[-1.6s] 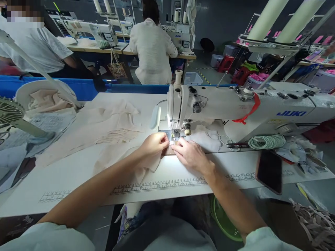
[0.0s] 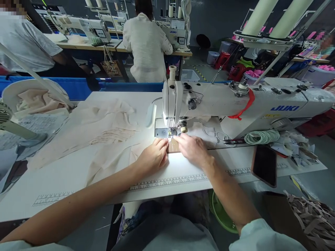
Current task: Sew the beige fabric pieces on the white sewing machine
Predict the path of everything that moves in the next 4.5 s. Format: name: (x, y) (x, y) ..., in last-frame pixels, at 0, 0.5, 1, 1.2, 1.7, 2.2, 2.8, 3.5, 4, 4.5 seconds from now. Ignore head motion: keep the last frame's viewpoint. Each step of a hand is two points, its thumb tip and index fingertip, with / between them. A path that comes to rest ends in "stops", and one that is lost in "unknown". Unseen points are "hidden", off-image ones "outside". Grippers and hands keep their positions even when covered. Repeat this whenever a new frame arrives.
beige fabric piece: (99, 171) (99, 171) (99, 171) (99, 171) (99, 171) (103, 161) (55, 204) hidden hidden hidden
beige fabric piece: (136, 153) (136, 148) (134, 148) (134, 147) (135, 147) (137, 154) (99, 223) hidden hidden hidden
small white fabric piece: (167, 148) (169, 142) (167, 141) (167, 141) (167, 140) (160, 146) (161, 230) hidden hidden hidden
left hand: (165, 151)/(171, 145) (168, 146)/(172, 142) (167, 145)/(171, 142) (167, 144)/(170, 143) (168, 143)/(168, 143) (150, 133)/(148, 131) unknown
right hand: (181, 142)/(175, 141) (185, 138)/(179, 137) (181, 129)/(180, 134) (181, 128)/(181, 135) (180, 128)/(183, 136) (163, 148)/(161, 144) (152, 227)/(152, 226) (169, 210)/(169, 208) (204, 134)/(201, 135) (205, 134)/(204, 135)

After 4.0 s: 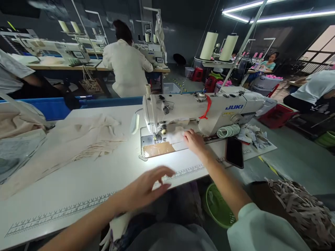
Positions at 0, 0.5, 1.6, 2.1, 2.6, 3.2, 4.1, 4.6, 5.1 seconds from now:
small white fabric piece: (178, 136) (182, 136) (178, 141) (152, 151) (149, 154) (150, 153) (151, 152) (153, 147) (153, 146)
beige fabric piece: hidden hidden (87, 148) (100, 157) (118, 164) (120, 166) (119, 164) (122, 161) (121, 162)
left hand: (167, 183)/(175, 177) (179, 137)/(178, 138) (116, 139)/(114, 140) (126, 144)/(122, 147) (149, 147)/(147, 150) (150, 147)/(147, 150) (145, 157)/(154, 154) (152, 149)/(157, 148) (153, 149)/(156, 149)
right hand: (185, 136)/(183, 137) (185, 135)/(185, 136) (188, 135)/(184, 135) (164, 153)/(159, 148) (155, 156)/(155, 154) (157, 153)/(158, 154) (156, 153)/(155, 152) (166, 142)/(163, 142) (163, 137)/(164, 142)

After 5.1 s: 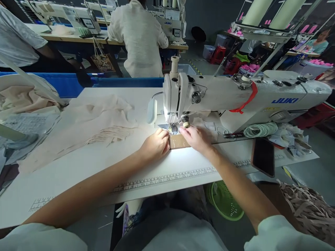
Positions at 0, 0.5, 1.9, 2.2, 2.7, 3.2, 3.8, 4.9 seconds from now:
small white fabric piece: (168, 137) (167, 135) (160, 145) (162, 144) (162, 144) (162, 146) (166, 144) (167, 140)
beige fabric piece: (135, 152) (135, 146) (109, 151) stops
beige fabric piece: hidden hidden hidden (114, 112) (115, 123) (142, 155) (144, 154) (131, 145)
left hand: (168, 141)/(170, 140) (167, 139)/(169, 138) (126, 142)/(125, 145) (132, 127)/(135, 129) (127, 123)/(127, 127) (168, 137)/(163, 138) (168, 138)/(163, 142) (163, 144)/(167, 143)
right hand: (180, 128)/(180, 133) (180, 125)/(182, 132) (167, 140)/(166, 143) (173, 138)/(171, 141) (171, 149)/(172, 150) (166, 148)/(167, 144) (177, 141)/(176, 143) (180, 135)/(176, 134)

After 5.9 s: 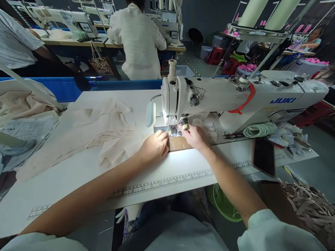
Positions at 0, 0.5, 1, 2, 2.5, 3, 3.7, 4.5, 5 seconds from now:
small white fabric piece: (167, 138) (168, 138) (149, 153) hidden hidden hidden hidden hidden hidden
beige fabric piece: (130, 146) (130, 146) (135, 160) hidden hidden hidden hidden hidden hidden
small white fabric piece: hidden hidden hidden hidden (193, 130) (201, 128) (195, 133) (193, 136) (192, 137)
left hand: (165, 143)/(167, 143) (166, 141)/(169, 138) (147, 138)/(144, 140) unknown
right hand: (179, 127)/(183, 135) (181, 127)/(184, 135) (146, 195)/(142, 165) (176, 204)/(175, 203) (203, 131)/(201, 132) (205, 131)/(204, 131) (205, 132)/(204, 131) (202, 134)/(198, 134) (201, 136)/(196, 135)

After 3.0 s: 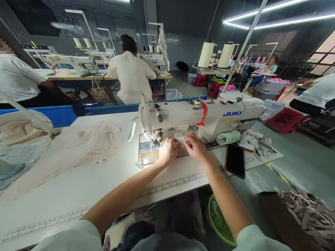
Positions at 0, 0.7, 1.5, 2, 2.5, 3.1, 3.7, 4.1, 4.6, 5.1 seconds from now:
small white fabric piece: (181, 141) (176, 145) (174, 148) (174, 149) (173, 150) (165, 154) (147, 160) (146, 160) (148, 161) (149, 160)
beige fabric piece: hidden hidden (92, 155) (91, 156) (91, 156) (93, 154) (101, 169) (105, 165) (121, 175) (122, 173)
left hand: (177, 144)/(177, 143) (122, 145)/(122, 148) (117, 144)/(115, 145) (113, 144)/(113, 147) (111, 144)/(112, 147) (112, 140)/(113, 144) (127, 158)/(124, 159) (130, 151)/(126, 156) (149, 153)/(147, 155) (151, 153)/(148, 155)
right hand: (184, 142)/(184, 143) (184, 143)/(184, 143) (181, 145)/(178, 146) (180, 147)/(176, 147) (180, 147)/(176, 148) (174, 152)/(168, 152) (153, 161)/(153, 158) (153, 161)/(152, 158) (153, 161)/(152, 156) (157, 158)/(158, 159)

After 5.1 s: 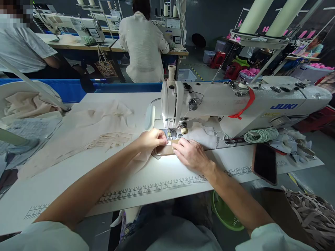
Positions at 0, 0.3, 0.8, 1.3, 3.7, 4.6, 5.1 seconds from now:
beige fabric piece: (137, 160) (136, 161) (133, 160) (133, 157) (102, 163) stops
beige fabric piece: hidden hidden hidden hidden (106, 117) (108, 132) (133, 159)
left hand: (168, 142)/(163, 143) (167, 142)/(164, 143) (164, 153)/(170, 149) (166, 146)/(169, 143) (121, 142)/(121, 143) (112, 120)/(112, 126) (155, 140)/(151, 145)
right hand: (175, 149)/(175, 149) (172, 150)/(169, 145) (172, 149)/(170, 148) (181, 140)/(178, 141) (171, 142)/(169, 143) (174, 152)/(167, 156) (172, 154)/(167, 152)

